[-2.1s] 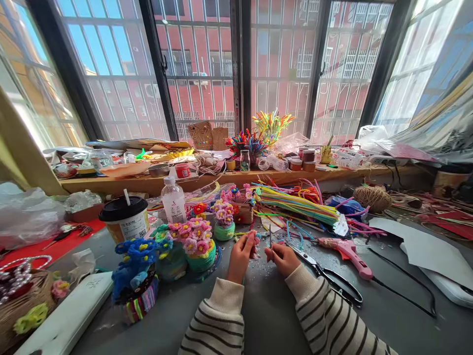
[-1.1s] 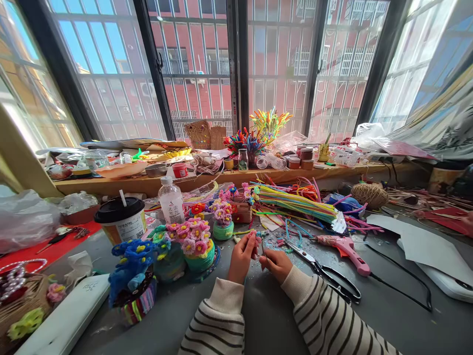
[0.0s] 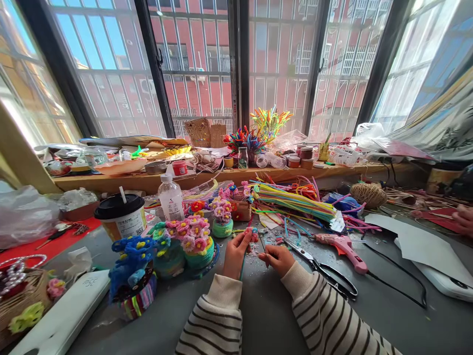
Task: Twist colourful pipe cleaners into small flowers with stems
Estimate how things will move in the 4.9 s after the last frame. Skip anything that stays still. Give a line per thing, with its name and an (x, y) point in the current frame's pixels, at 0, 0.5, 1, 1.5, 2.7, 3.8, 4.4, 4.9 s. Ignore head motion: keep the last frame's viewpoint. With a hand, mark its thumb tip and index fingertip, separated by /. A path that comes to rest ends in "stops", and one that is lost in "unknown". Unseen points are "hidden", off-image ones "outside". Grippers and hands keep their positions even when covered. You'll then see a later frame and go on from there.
small pink pipe-cleaner flower: (253, 236) (263, 243) (277, 233) (253, 237) (251, 235) stops
small silver scissors: (263, 248) (278, 234) (290, 230) (270, 238) (259, 247) (261, 249) (261, 250) (284, 232)
light blue pipe-cleaner stem: hidden (256, 231) (256, 231) (228, 247) (227, 246) (227, 237) (230, 236) (228, 232)
left hand: (251, 234)/(255, 235) (263, 242)/(265, 251) (259, 240)/(263, 238) (251, 235)/(253, 234) (251, 235)/(250, 233) (252, 234)/(245, 228) (250, 233)/(239, 227) (248, 232)/(238, 227)
right hand: (259, 254)/(269, 266) (270, 243)/(270, 251) (280, 232)/(281, 238) (265, 244)/(264, 258) (257, 258)/(260, 272) (258, 261)/(267, 272) (258, 265)/(273, 269) (268, 244)/(279, 254)

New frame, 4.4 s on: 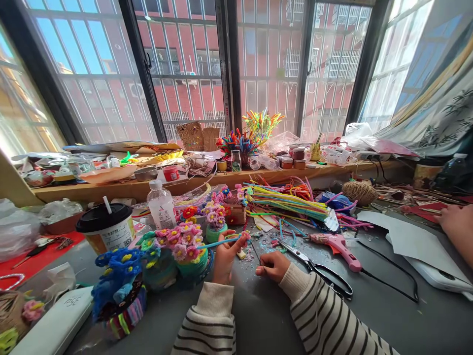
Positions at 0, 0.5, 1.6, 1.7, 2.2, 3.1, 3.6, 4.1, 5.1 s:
small pink pipe-cleaner flower: (245, 238) (244, 236) (250, 242) (251, 243) (254, 244) (250, 244) stops
small silver scissors: (256, 254) (279, 234) (269, 241) (266, 250) hidden hidden hidden hidden hidden
light blue pipe-cleaner stem: (221, 244) (219, 239) (227, 235) (231, 239) (229, 243) (229, 246) (237, 241) (236, 238) (249, 223)
left hand: (244, 238)/(233, 232) (242, 236)/(232, 232) (248, 241)/(245, 242) (248, 241)/(245, 241) (253, 246)/(247, 243) (250, 245)/(244, 241) (250, 247)/(247, 239) (249, 243)/(241, 238) (249, 241)/(242, 238)
right hand: (253, 270)/(269, 273) (263, 247)/(275, 258) (272, 247)/(272, 251) (271, 245)/(271, 248) (255, 245)/(255, 247) (251, 243)/(250, 244) (255, 244)/(254, 246) (253, 243)/(252, 242) (253, 243)/(252, 247)

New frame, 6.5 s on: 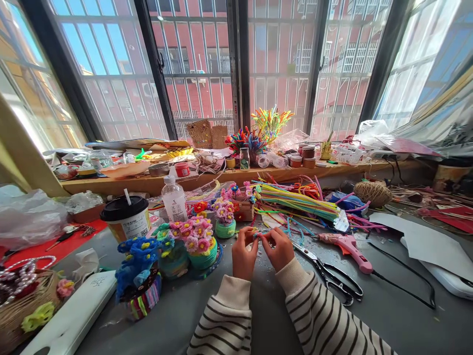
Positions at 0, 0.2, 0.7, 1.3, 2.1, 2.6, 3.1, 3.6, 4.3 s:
light blue pipe-cleaner stem: (273, 231) (266, 254) (260, 270) (263, 275) (263, 273) (260, 270) (257, 267) (255, 264) (252, 264)
left hand: (258, 238)/(255, 230) (254, 235)/(255, 232) (258, 237)/(260, 236) (261, 243)/(264, 241) (260, 241)/(259, 244) (261, 241)/(261, 242) (262, 240)/(261, 240) (264, 243)/(263, 238) (260, 239)/(258, 238)

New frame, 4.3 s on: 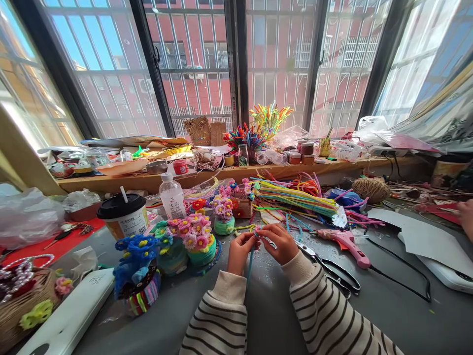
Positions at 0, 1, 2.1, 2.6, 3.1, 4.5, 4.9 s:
light blue pipe-cleaner stem: (251, 260) (260, 268) (263, 254) (259, 256) (259, 222) (252, 217) (250, 214)
left hand: (258, 236)/(257, 235) (267, 243)/(267, 243) (258, 238)/(261, 234) (258, 236)/(259, 236) (262, 235)/(259, 221) (258, 232)/(258, 229) (256, 232)/(257, 230)
right hand: (264, 238)/(257, 232) (266, 238)/(262, 238) (254, 245)/(254, 247) (265, 236)/(264, 235) (269, 230)/(265, 228) (265, 230)/(262, 233) (263, 231)/(263, 236)

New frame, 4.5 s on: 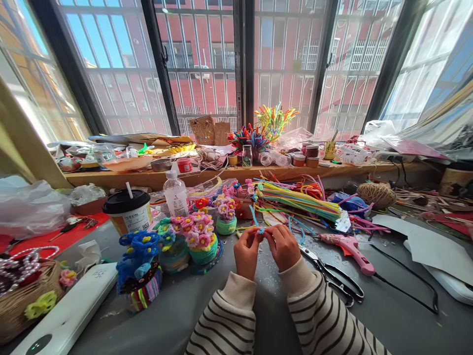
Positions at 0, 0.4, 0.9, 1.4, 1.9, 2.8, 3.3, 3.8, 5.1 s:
light blue pipe-cleaner stem: (255, 218) (253, 214) (251, 212) (256, 220) (261, 218) (264, 213) (269, 211) (269, 210) (258, 210)

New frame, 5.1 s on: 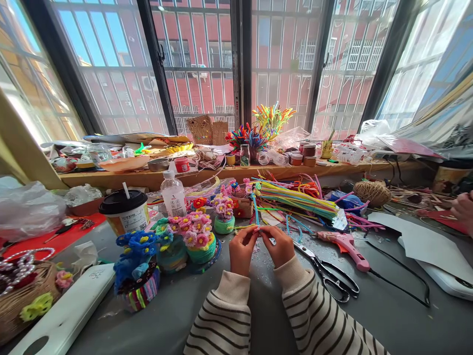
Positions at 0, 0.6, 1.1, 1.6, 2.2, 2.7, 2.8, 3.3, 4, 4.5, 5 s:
small pink pipe-cleaner flower: (258, 230) (256, 230) (262, 240) (263, 251) (254, 250) (248, 244) (249, 242) (256, 249) (250, 230) (260, 230) (262, 230)
light blue pipe-cleaner stem: (256, 209) (249, 214) (258, 219) (273, 225) (268, 237) (255, 222) (253, 218) (270, 224) (244, 214) (247, 217) (250, 216)
left hand: (258, 234)/(258, 229) (254, 232)/(253, 228) (264, 242)/(265, 237) (261, 236)/(273, 248) (246, 227)/(261, 249) (237, 226)/(253, 240) (235, 226)/(252, 237) (247, 229)/(263, 243) (228, 222)/(250, 223) (237, 223)/(259, 224) (257, 223)/(254, 217)
right hand: (264, 232)/(259, 230) (261, 233)/(258, 226) (268, 226)/(261, 228) (268, 229)/(262, 232) (278, 221)/(277, 223) (293, 215)/(291, 218) (288, 216)/(285, 222) (260, 235)/(261, 242) (284, 219)/(284, 220) (276, 219)/(260, 224) (279, 217)/(264, 225)

